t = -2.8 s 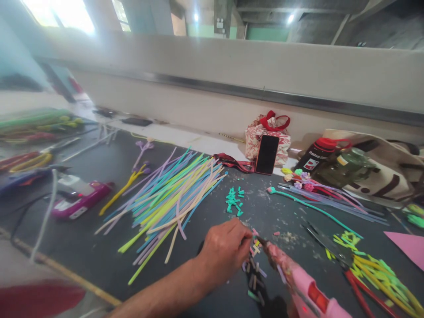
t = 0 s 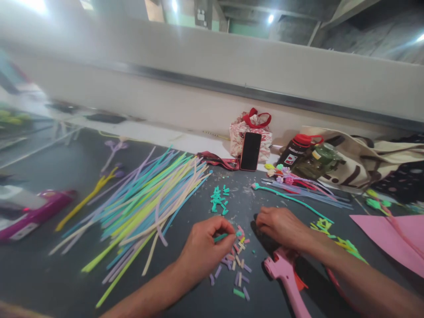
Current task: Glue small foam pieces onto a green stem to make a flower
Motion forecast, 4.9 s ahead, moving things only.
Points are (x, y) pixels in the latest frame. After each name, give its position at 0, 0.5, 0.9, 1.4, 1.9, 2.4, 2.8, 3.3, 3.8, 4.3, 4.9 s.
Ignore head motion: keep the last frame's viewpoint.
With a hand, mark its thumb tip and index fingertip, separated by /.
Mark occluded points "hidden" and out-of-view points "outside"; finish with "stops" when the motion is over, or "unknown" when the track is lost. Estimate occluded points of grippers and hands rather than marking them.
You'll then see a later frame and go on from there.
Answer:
green pipe-cleaner stem with pink bud: (222, 237) (222, 239) (224, 239) (224, 240) (224, 241) (223, 239) (222, 238) (220, 238) (216, 238) (179, 292) (195, 278)
right hand: (263, 227)/(262, 232) (256, 233)/(259, 241) (253, 233)/(249, 238) (249, 237)/(246, 244) (246, 237)/(243, 244) (245, 236)/(241, 242) (243, 234)/(240, 241) (242, 235)/(240, 242) (243, 232)/(237, 237) (241, 233)/(238, 240) (241, 244)/(233, 235)

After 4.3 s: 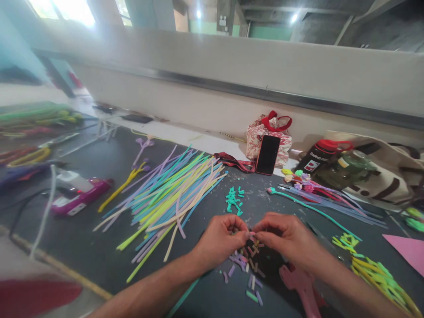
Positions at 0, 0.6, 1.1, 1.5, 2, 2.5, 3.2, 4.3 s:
green pipe-cleaner stem with pink bud: (197, 281) (212, 271) (218, 267) (216, 266) (218, 267) (210, 275) (203, 281) (227, 244)
left hand: (251, 236)/(247, 239) (252, 234)/(246, 239) (251, 234)/(246, 240) (254, 234)/(250, 237) (256, 239)/(248, 252) (256, 233)/(243, 238) (252, 237)/(247, 244) (256, 242)/(252, 252)
right hand: (257, 235)/(254, 241) (257, 246)/(249, 236) (255, 237)/(252, 239) (259, 236)/(254, 238) (259, 242)/(254, 246) (263, 236)/(257, 230) (259, 238)/(258, 243) (257, 243)/(252, 245)

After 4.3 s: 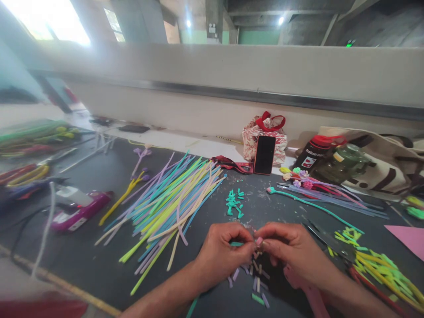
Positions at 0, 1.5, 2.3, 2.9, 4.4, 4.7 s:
green pipe-cleaner stem with pink bud: (229, 247) (210, 283) (215, 280) (217, 281) (225, 273) (225, 271)
left hand: (257, 243)/(254, 253) (258, 244)/(253, 249) (255, 250)/(254, 258) (258, 251)/(252, 259) (249, 232)/(243, 245) (248, 227)/(243, 241)
right hand: (258, 244)/(254, 247) (262, 239)/(260, 247) (265, 255)/(254, 253) (266, 253)/(259, 256) (252, 234)/(245, 235) (252, 237)/(245, 231)

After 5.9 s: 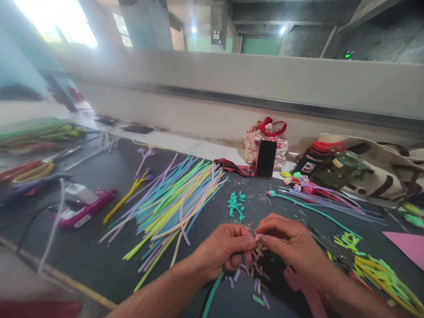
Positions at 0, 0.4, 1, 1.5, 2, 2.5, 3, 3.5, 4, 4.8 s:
green pipe-cleaner stem with pink bud: (221, 276) (225, 271) (232, 268) (234, 262) (233, 269) (233, 269) (233, 271) (235, 270) (235, 269) (226, 276)
left hand: (258, 239)/(251, 249) (261, 246)/(263, 263) (258, 234)/(259, 244) (257, 230)/(250, 237) (260, 235)/(254, 241) (263, 238)/(255, 244) (266, 241)/(258, 242) (262, 232)/(254, 238) (264, 236)/(256, 240) (250, 222)/(250, 240)
right hand: (260, 239)/(256, 241) (267, 226)/(265, 234) (272, 219)/(269, 223) (260, 228)/(258, 233) (261, 233)/(262, 244) (264, 243)/(266, 251) (263, 240)/(265, 249) (259, 233)/(261, 241) (261, 235)/(265, 243) (274, 236)/(273, 243)

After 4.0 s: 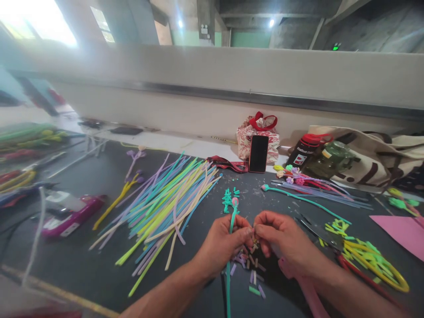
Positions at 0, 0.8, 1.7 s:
green pipe-cleaner stem with pink bud: (229, 264) (221, 272) (236, 269)
left hand: (256, 230)/(249, 234) (242, 217)/(243, 235) (257, 232)/(258, 245)
right hand: (254, 229)/(258, 237) (268, 229)/(267, 236) (298, 239)/(294, 238)

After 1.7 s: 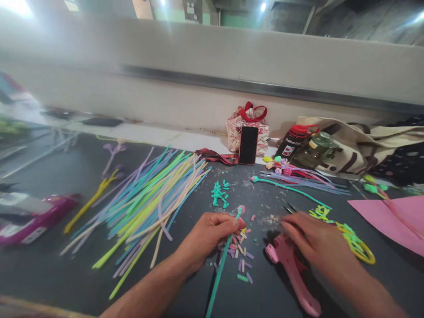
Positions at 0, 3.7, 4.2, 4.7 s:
pink hot glue gun: (286, 257) (286, 257) (286, 257) (330, 243)
green pipe-cleaner stem with pink bud: (222, 261) (202, 220) (207, 215) (207, 215)
left hand: (244, 223)/(245, 236) (226, 177)/(227, 181) (233, 189)/(230, 182) (291, 234)/(290, 233)

